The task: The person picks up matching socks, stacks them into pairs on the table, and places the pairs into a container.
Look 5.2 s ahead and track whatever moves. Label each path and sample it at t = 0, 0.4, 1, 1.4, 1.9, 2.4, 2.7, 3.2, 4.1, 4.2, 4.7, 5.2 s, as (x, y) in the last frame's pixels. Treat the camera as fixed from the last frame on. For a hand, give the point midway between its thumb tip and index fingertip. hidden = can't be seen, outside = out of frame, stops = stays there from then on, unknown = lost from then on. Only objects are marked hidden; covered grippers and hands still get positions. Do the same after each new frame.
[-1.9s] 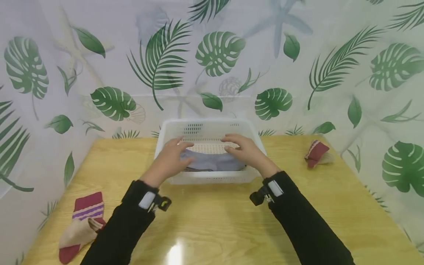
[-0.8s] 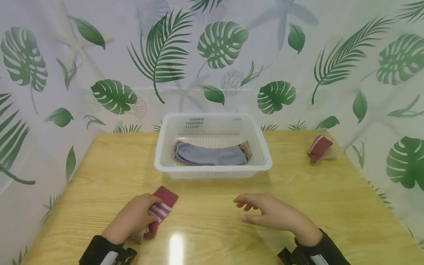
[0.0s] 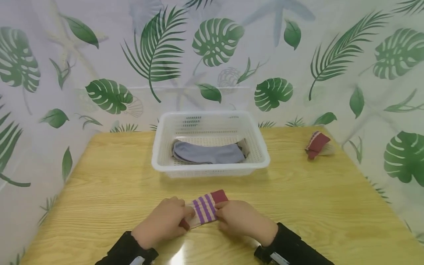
beige sock with purple stripes and maroon cuff: (201, 211) (211, 204) (212, 204) (212, 205) (211, 207) (209, 211) (209, 206) (209, 204) (208, 200) stops
beige sock with purple stripes and maroon cuff: (319, 145) (319, 145) (319, 145) (319, 145) (319, 145) (319, 145) (319, 145) (319, 145) (319, 145) (319, 145) (318, 141) (308, 143)
left hand: (196, 218) (177, 207) (183, 214) (181, 212) (174, 210) (175, 185) (185, 191) (198, 194) (193, 192) (192, 192) (184, 198) (184, 202)
right hand: (226, 212) (249, 210) (262, 205) (262, 203) (260, 192) (260, 180) (250, 187) (231, 194) (247, 187) (259, 182) (310, 145) (303, 149)

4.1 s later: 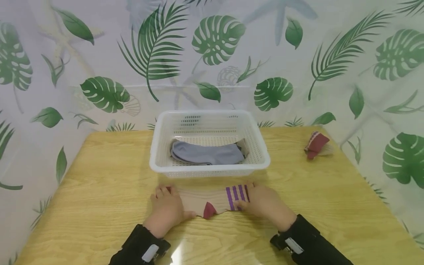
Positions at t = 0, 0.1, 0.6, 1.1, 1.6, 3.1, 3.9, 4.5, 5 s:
beige sock with purple stripes and maroon cuff: (317, 145) (317, 145) (318, 142) (309, 143) (288, 169) (247, 201) (246, 192) (215, 201) (208, 200)
left hand: (192, 193) (191, 193) (183, 199) (183, 204) (190, 200) (235, 199) (228, 197) (190, 195) (171, 199)
right hand: (247, 187) (258, 183) (310, 145) (302, 149) (294, 159) (253, 181) (279, 168) (259, 183) (258, 191)

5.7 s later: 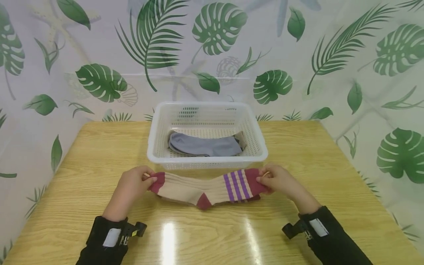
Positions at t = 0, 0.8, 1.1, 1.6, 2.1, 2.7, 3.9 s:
beige sock with purple stripes and maroon cuff: (205, 203) (209, 194) (208, 195) (209, 168) (204, 148) (205, 148) (207, 144)
beige sock with purple stripes and maroon cuff: (208, 188) (207, 192) (207, 193) (207, 159) (205, 142) stops
left hand: (166, 174) (177, 178) (179, 177) (170, 142) (177, 121) (177, 123) (209, 150)
right hand: (260, 175) (253, 181) (255, 178) (267, 147) (252, 127) (248, 130) (215, 152)

